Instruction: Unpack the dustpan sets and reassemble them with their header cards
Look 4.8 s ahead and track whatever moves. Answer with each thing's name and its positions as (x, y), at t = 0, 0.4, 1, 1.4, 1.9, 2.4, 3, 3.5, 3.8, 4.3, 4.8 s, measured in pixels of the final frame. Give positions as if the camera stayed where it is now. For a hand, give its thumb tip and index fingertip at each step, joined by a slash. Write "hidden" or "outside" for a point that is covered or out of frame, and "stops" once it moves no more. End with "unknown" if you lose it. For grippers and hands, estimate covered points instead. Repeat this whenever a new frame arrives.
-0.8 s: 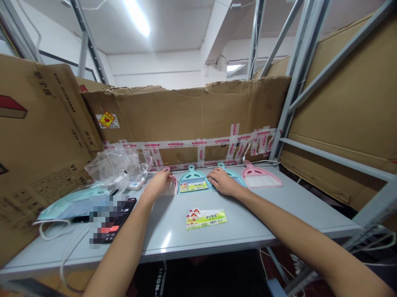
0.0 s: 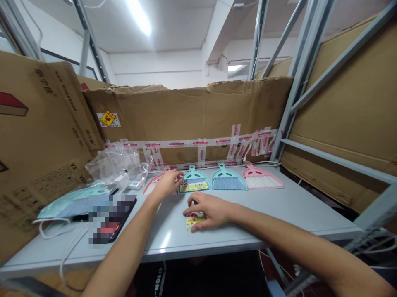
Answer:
green and white header card: (202, 219) (206, 217) (212, 196) (224, 185) (234, 189) (230, 193) (230, 191) (230, 191) (230, 189) stops
left hand: (181, 178)/(184, 177) (183, 177)/(185, 177) (203, 183)/(197, 190) (214, 178)/(208, 178) (224, 186)/(223, 185) (218, 197)/(221, 195) (213, 192)/(217, 193) (213, 191)/(217, 193) (214, 190)/(218, 192) (214, 190)/(217, 188) (218, 190)/(217, 188)
right hand: (193, 232)/(184, 216) (192, 212)/(190, 214) (201, 186)/(200, 178) (230, 189)/(223, 177) (242, 196)/(237, 188) (244, 194)/(240, 196) (245, 193)/(243, 197) (245, 192)/(242, 195) (246, 191)/(243, 193) (244, 188)/(241, 190) (245, 187)/(243, 189)

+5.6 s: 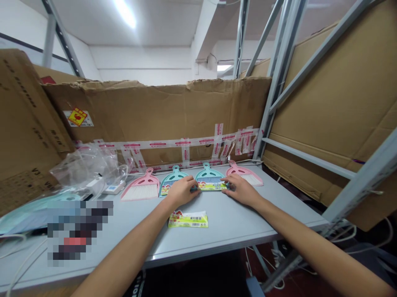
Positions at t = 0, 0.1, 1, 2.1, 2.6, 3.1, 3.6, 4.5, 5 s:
green and white header card: (212, 186) (212, 186) (211, 185) (201, 190) stops
green and white header card: (189, 219) (189, 219) (189, 219) (187, 223) (161, 229) (158, 225) (158, 225) (159, 226) (159, 250)
left hand: (198, 190)/(197, 189) (198, 190)/(197, 189) (197, 189)/(196, 188) (187, 256)/(192, 233) (155, 239)/(163, 235) (151, 238)/(157, 221) (150, 236)/(156, 223) (153, 255)/(159, 237) (138, 266)/(150, 261)
right hand: (223, 190)/(220, 182) (224, 188)/(221, 182) (224, 186)/(223, 182) (225, 184)/(224, 185) (205, 196)/(202, 197) (163, 192)/(158, 195) (167, 191)/(163, 196) (168, 202)/(163, 202) (176, 270)/(173, 248)

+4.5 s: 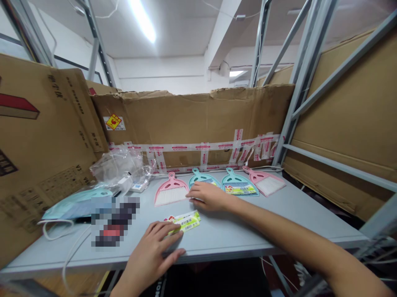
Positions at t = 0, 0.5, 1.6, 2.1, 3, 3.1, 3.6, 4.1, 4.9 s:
green and white header card: (184, 224) (188, 245) (175, 208) (174, 205) (173, 200) (173, 201) (171, 207) (171, 207) (171, 202)
left hand: (181, 250)/(185, 234) (171, 257)/(181, 254) (160, 213)/(165, 216) (157, 209)/(162, 212) (159, 206)/(165, 205) (159, 205)/(164, 205) (157, 208)/(162, 210) (156, 210)/(161, 212) (157, 206)/(162, 208)
right hand: (192, 202)/(186, 201) (204, 267)/(199, 245) (189, 206)/(186, 209) (188, 203)/(185, 206) (187, 201)/(184, 202) (186, 201)/(183, 202) (185, 205)/(182, 207) (186, 205)/(182, 208) (185, 201)/(182, 203)

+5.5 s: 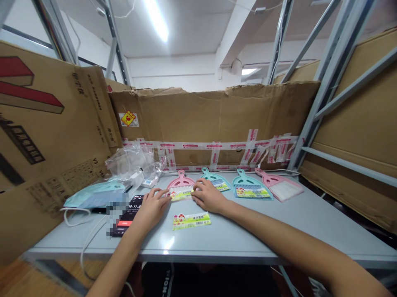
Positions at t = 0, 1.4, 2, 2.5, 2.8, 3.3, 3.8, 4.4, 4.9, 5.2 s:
pink dustpan and brush set: (182, 186) (182, 186) (182, 186) (178, 184) (176, 184) (174, 184) stops
teal dustpan and brush set: (213, 181) (213, 181) (213, 182) (209, 185) (206, 185) stops
pink dustpan and brush set: (282, 186) (282, 186) (282, 186) (282, 186) (282, 186) (282, 186) (282, 186) (282, 186) (277, 192) (284, 204)
green and white header card: (220, 186) (220, 186) (216, 189) (211, 193) (208, 193) stops
green and white header card: (182, 196) (190, 193) (190, 193) (174, 193) (169, 193) (166, 194) (170, 194) stops
green and white header card: (192, 220) (220, 254) (245, 208) (245, 208) (245, 208) (245, 208) (245, 208) (242, 211) (237, 213) (237, 218)
left hand: (166, 201)/(173, 198) (200, 248)/(208, 232) (199, 189)/(196, 191) (193, 191)/(191, 194) (192, 191)/(189, 195) (191, 189)/(187, 193) (196, 185)/(194, 189) (238, 227)/(244, 221) (230, 214)/(233, 215) (234, 241)/(237, 227)
right hand: (193, 197)/(191, 197) (240, 259)/(220, 254) (232, 181)/(230, 183) (232, 187)/(223, 185) (228, 188)/(219, 183) (226, 186)/(216, 177) (244, 174)/(241, 171) (251, 168)/(249, 168) (260, 174)/(260, 174) (267, 184)/(268, 185)

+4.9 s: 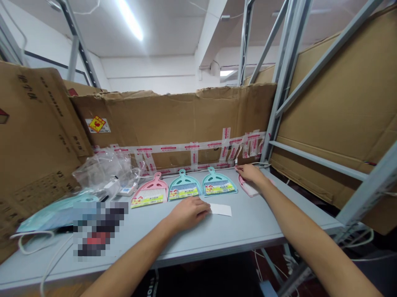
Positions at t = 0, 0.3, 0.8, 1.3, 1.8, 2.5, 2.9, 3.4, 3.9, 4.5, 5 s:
pink dustpan and brush set: (251, 185) (256, 195) (263, 208) (217, 209) (184, 212) (178, 214) stops
green and white header card: (216, 210) (215, 215) (209, 246) (207, 262) (189, 225) (183, 225) (184, 230) (182, 240) (181, 243) (181, 240) (181, 240)
left hand: (208, 212)/(211, 212) (211, 237)/(214, 223) (202, 255)/(206, 251) (194, 261)/(198, 266) (182, 220)/(183, 222) (174, 217)/(179, 217) (169, 237)/(174, 232) (160, 248)/(169, 247) (160, 247)/(168, 249) (159, 245)/(169, 244) (159, 244)/(170, 243)
right hand: (237, 169)/(237, 169) (243, 178)/(244, 179) (251, 180)/(250, 184) (207, 179)/(211, 188) (183, 186)/(182, 189) (199, 223)/(192, 224) (202, 230)/(191, 227) (200, 248)/(191, 247) (201, 249)/(191, 248) (201, 247)/(189, 244) (200, 245)/(189, 242)

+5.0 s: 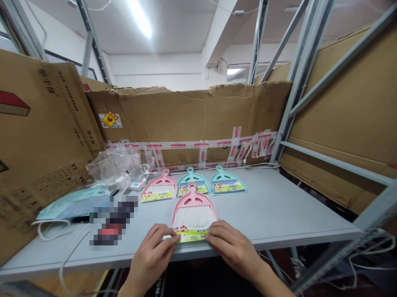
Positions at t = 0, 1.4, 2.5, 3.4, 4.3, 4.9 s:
pink dustpan and brush set: (194, 210) (194, 207) (194, 206) (194, 206) (194, 205) (221, 184)
green and white header card: (192, 235) (195, 222) (195, 220) (196, 218) (196, 217) (223, 192)
left hand: (171, 238)/(182, 238) (178, 235)/(184, 225) (179, 236)/(184, 222) (182, 236)/(187, 221) (178, 228)/(178, 205) (196, 214)/(195, 188)
right hand: (212, 241)/(202, 237) (210, 225)/(205, 222) (216, 219)/(209, 219) (218, 216)/(211, 219) (216, 207)/(208, 197) (239, 186)/(235, 183)

